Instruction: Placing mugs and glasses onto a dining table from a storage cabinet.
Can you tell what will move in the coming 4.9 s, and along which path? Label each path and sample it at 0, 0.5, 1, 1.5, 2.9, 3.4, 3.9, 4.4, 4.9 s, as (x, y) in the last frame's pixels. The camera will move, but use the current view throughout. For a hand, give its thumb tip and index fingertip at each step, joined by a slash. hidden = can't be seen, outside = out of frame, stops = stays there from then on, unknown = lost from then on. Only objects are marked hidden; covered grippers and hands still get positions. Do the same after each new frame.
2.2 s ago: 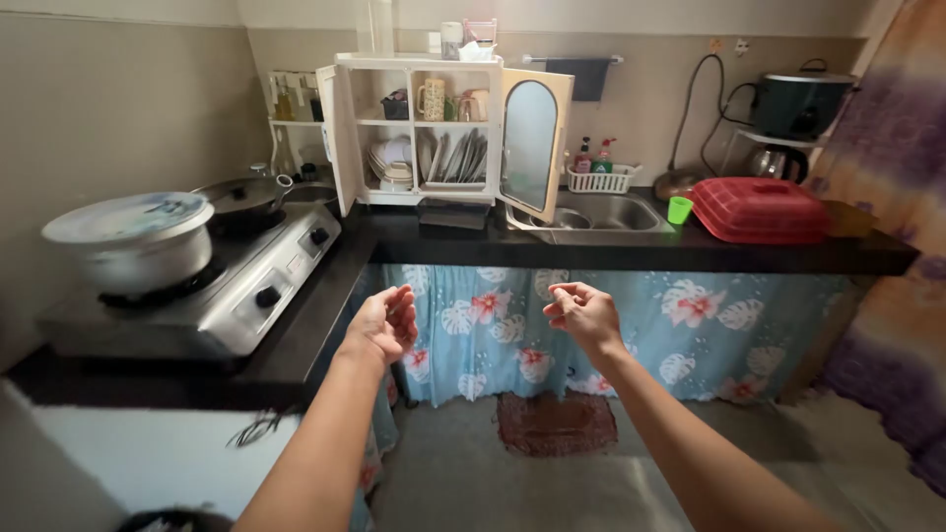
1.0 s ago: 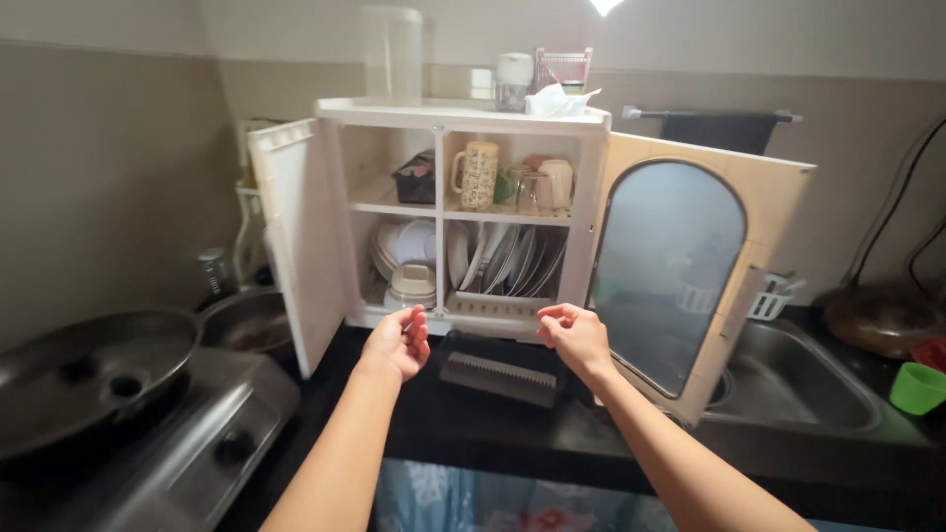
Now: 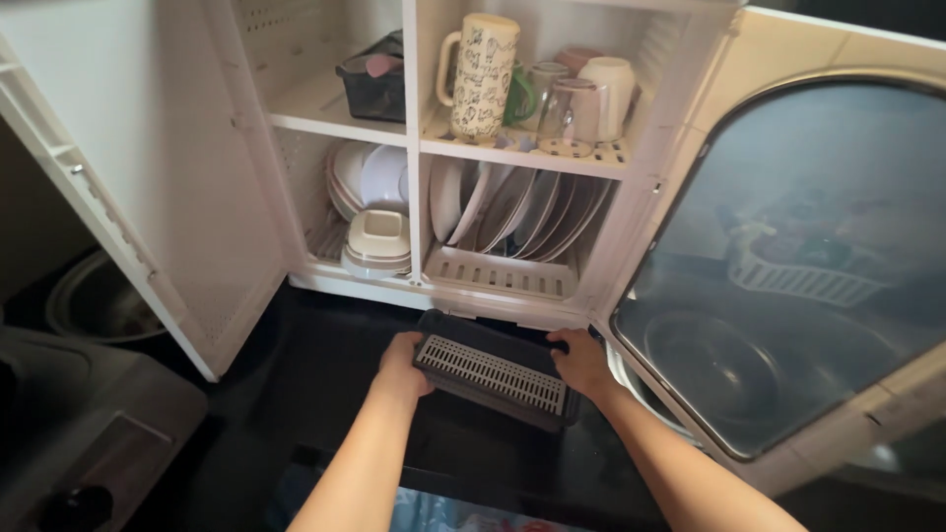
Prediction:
dark plastic cutlery tray with slotted insert: (492, 372) (474, 375) (448, 306) (446, 234) outside outside outside outside outside
left hand: (422, 333)/(430, 334) (400, 345)/(402, 345) (368, 267)/(363, 266) (325, 213)/(311, 196) outside outside outside/(339, 15) (359, 39)/(379, 42) (364, 49)/(376, 46)
right hand: (554, 352)/(551, 337) (530, 363)/(521, 353) (488, 289)/(480, 287) (459, 216)/(478, 221) outside/(368, 3) outside outside (367, 52)/outside (358, 59)/outside

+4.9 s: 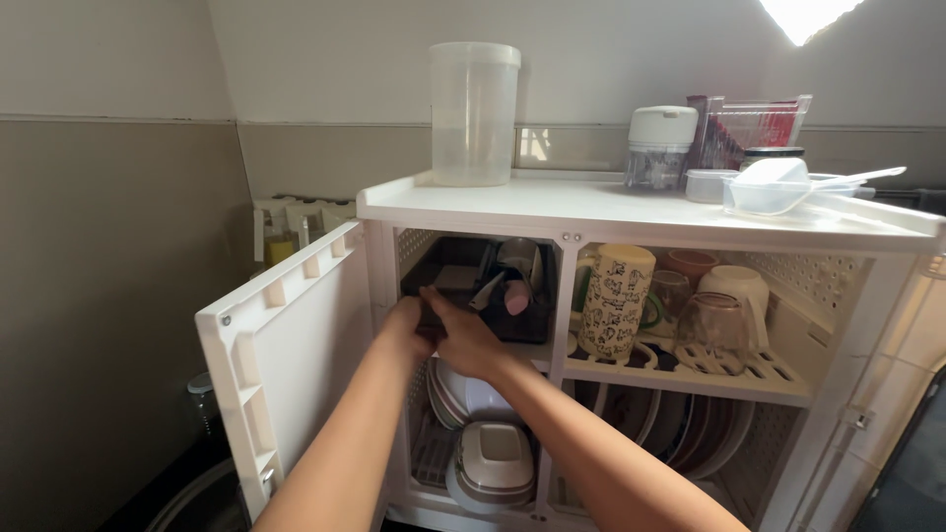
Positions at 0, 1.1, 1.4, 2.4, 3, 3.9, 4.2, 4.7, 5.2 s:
dark plastic cutlery tray with slotted insert: (445, 281) (470, 328) stops
pink-tinted drinking glass: (712, 331) (729, 350) (685, 338) (654, 367) (512, 512) outside outside hidden hidden
left hand: (425, 297)/(435, 294) (629, 353)/(647, 349) (586, 341)/(595, 339) (658, 368)/(648, 368) (538, 517)/(483, 472) outside outside (660, 459)/(658, 458) (712, 401)/(698, 385)
right hand: (437, 334)/(424, 285) (709, 360)/(740, 321) (680, 364)/(743, 310) (707, 383)/(711, 348) outside/(508, 470) outside outside (715, 516)/(722, 493) (787, 462)/(803, 420)

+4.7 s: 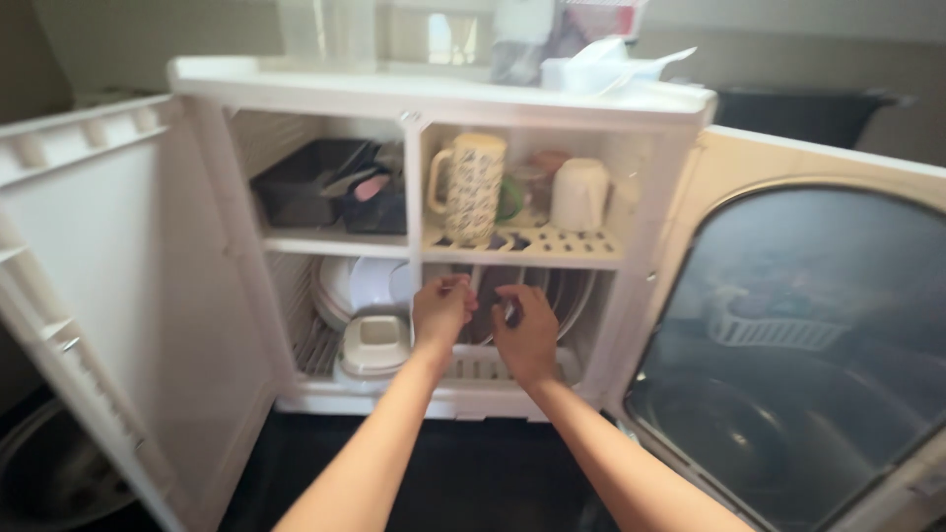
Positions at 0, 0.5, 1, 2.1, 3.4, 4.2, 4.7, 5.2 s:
clear drinking glass: (532, 192) (532, 192) (490, 160) (479, 159) (468, 362) (426, 416) (449, 429) (449, 429)
left hand: (465, 278)/(466, 279) (506, 225)/(498, 215) (459, 162)/(454, 162) (466, 159)/(465, 154) (473, 373)/(435, 330) (438, 451)/(405, 396) (441, 313)/(444, 318) (443, 213)/(446, 210)
right hand: (496, 308)/(502, 290) (550, 258)/(562, 224) (475, 192)/(486, 134) (468, 180)/(480, 127) (459, 404)/(469, 327) (453, 429)/(441, 412) (472, 336)/(468, 328) (504, 233)/(527, 200)

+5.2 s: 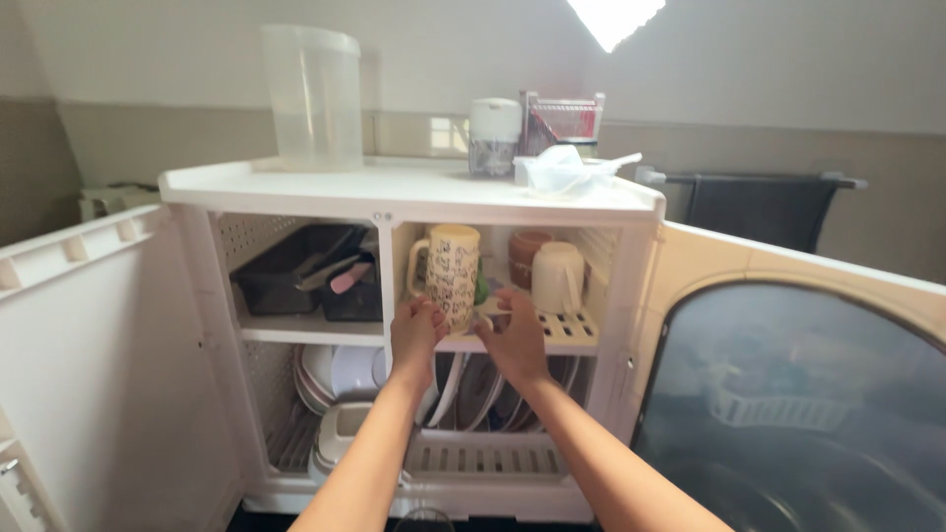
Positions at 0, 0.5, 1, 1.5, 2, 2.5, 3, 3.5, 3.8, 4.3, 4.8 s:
green mug: (482, 287) (467, 264) (452, 242) (466, 261) (477, 265) (471, 275) (423, 329) (323, 408) (273, 462) (279, 456) (286, 446)
left hand: (428, 303)/(432, 299) (438, 267)/(424, 255) (439, 268)/(404, 240) (451, 282)/(397, 251) (438, 292)/(387, 263) (416, 267)/(434, 282) (405, 323)/(432, 321) (317, 418)/(317, 376) (281, 476)/(253, 402) (281, 474)/(269, 420) (286, 459)/(279, 407)
right hand: (476, 325)/(499, 295) (453, 280)/(473, 250) (450, 261)/(456, 255) (477, 261)/(473, 265) (487, 265)/(480, 274) (478, 278)/(494, 285) (449, 311)/(476, 317) (329, 432)/(349, 407) (282, 493)/(299, 445) (301, 443)/(286, 415) (318, 414)/(306, 397)

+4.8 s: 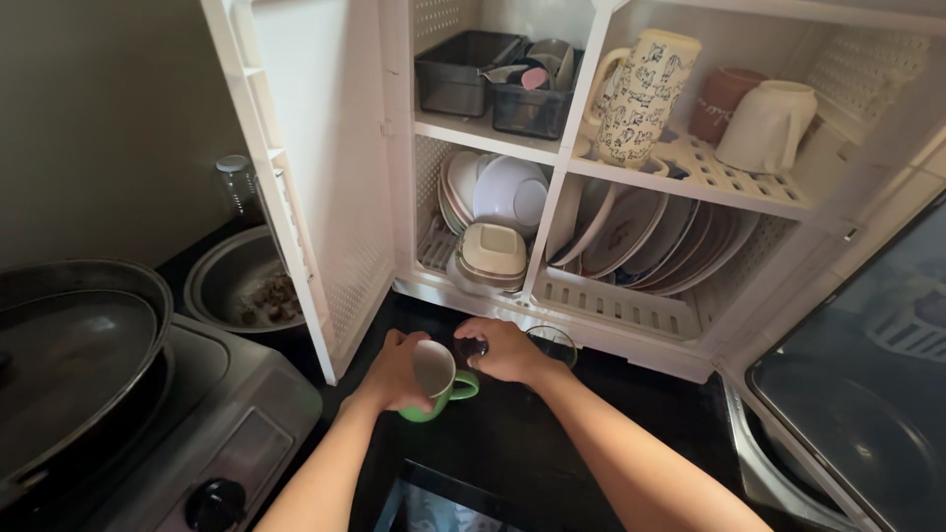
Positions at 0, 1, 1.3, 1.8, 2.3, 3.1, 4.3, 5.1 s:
green mug: (427, 380) hidden hidden hidden hidden (456, 440) stops
white mug: (766, 127) (766, 127) (766, 127) (859, 206) (884, 225) (746, 451) (496, 442) (617, 531)
left hand: (428, 408)/(424, 336) (812, 273)/(822, 278) (842, 222)/(839, 215) (840, 197)/(829, 192) (881, 255)/(853, 221) outside/(833, 455) (471, 385)/(468, 400) (654, 354)/(648, 359)
right hand: (472, 363)/(458, 334) outside outside (918, 231)/outside outside (805, 471)/(769, 456) (513, 409)/(512, 418) (781, 370)/(771, 371)

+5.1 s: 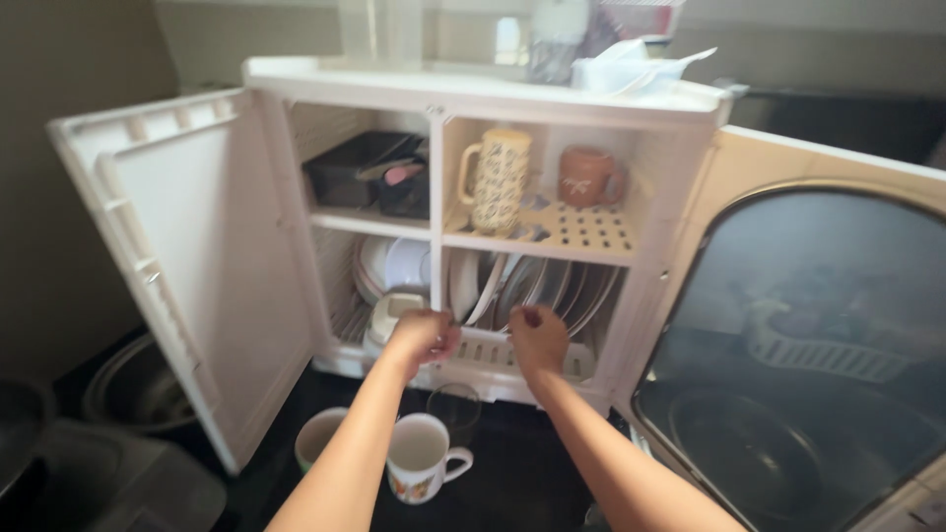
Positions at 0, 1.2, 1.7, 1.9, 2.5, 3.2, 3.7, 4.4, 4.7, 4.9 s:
terracotta brown mug: (585, 176) (585, 176) (565, 181) (566, 176) (565, 188) (552, 185) (512, 220) (444, 352) (454, 380) (459, 394)
left hand: (451, 320)/(453, 327) (489, 186)/(512, 198) (529, 175)/(522, 188) (532, 167)/(523, 184) (537, 172)/(552, 189) (524, 202)/(525, 205) (506, 221)/(497, 226) (453, 327)/(438, 344) (443, 355)/(432, 379) (440, 373)/(443, 397)
right hand: (515, 308)/(515, 312) (548, 236)/(587, 204) (569, 206)/(588, 182) (567, 198)/(600, 181) (555, 205)/(587, 201) (544, 196)/(573, 185) (535, 213)/(537, 217) (455, 372)/(456, 352) (462, 378)/(475, 394) (472, 394)/(480, 412)

